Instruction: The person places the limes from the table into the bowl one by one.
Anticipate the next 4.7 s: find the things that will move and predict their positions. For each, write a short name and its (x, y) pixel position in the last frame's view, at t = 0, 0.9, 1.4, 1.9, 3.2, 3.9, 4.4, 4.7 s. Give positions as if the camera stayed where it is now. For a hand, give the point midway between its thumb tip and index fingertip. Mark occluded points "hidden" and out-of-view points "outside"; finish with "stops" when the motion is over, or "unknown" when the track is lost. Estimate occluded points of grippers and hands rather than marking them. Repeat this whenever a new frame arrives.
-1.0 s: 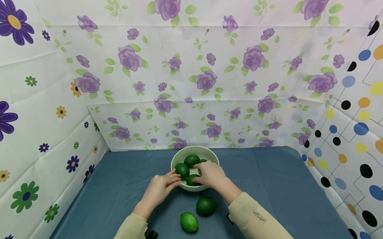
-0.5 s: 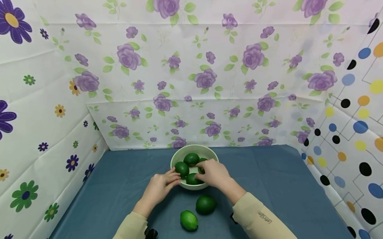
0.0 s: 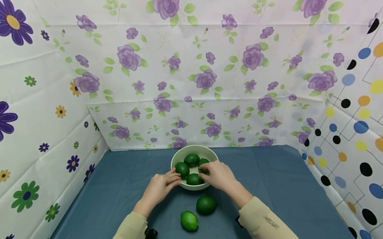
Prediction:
right hand: (196, 171) (207, 169) (212, 172) (214, 184) (202, 200) (199, 202) stops

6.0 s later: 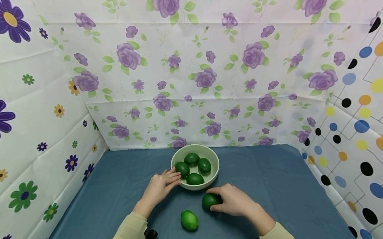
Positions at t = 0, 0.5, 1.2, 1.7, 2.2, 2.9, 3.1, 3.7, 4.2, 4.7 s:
dark green lime: (212, 202) (216, 198) (208, 182) (202, 165) (197, 164) stops
right hand: (204, 199) (208, 194) (202, 178) (196, 163) (191, 161) stops

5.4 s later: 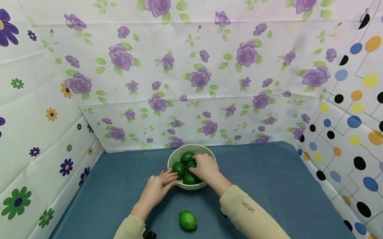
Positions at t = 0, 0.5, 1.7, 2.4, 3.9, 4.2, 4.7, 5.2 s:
left hand: (177, 178) (177, 178) (177, 177) (177, 177) (187, 213) (191, 216) stops
right hand: (189, 162) (193, 161) (208, 173) stops

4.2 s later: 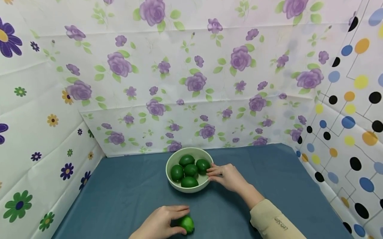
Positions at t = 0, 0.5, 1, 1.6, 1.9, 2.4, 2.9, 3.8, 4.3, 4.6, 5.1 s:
bright green lime: (186, 224) (186, 225) (185, 225) (186, 225) (186, 225) (185, 224) (185, 224) (185, 221) (185, 214) (185, 208) (185, 199)

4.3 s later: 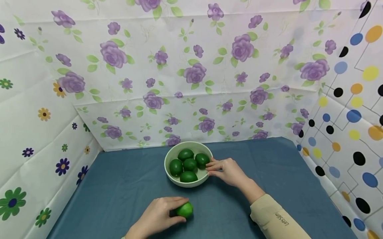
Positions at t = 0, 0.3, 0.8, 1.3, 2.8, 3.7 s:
bright green lime: (184, 209) (184, 203) (183, 194) (182, 186) (194, 169) (199, 168)
left hand: (187, 208) (187, 202) (186, 192) (184, 183) (194, 165) (200, 164)

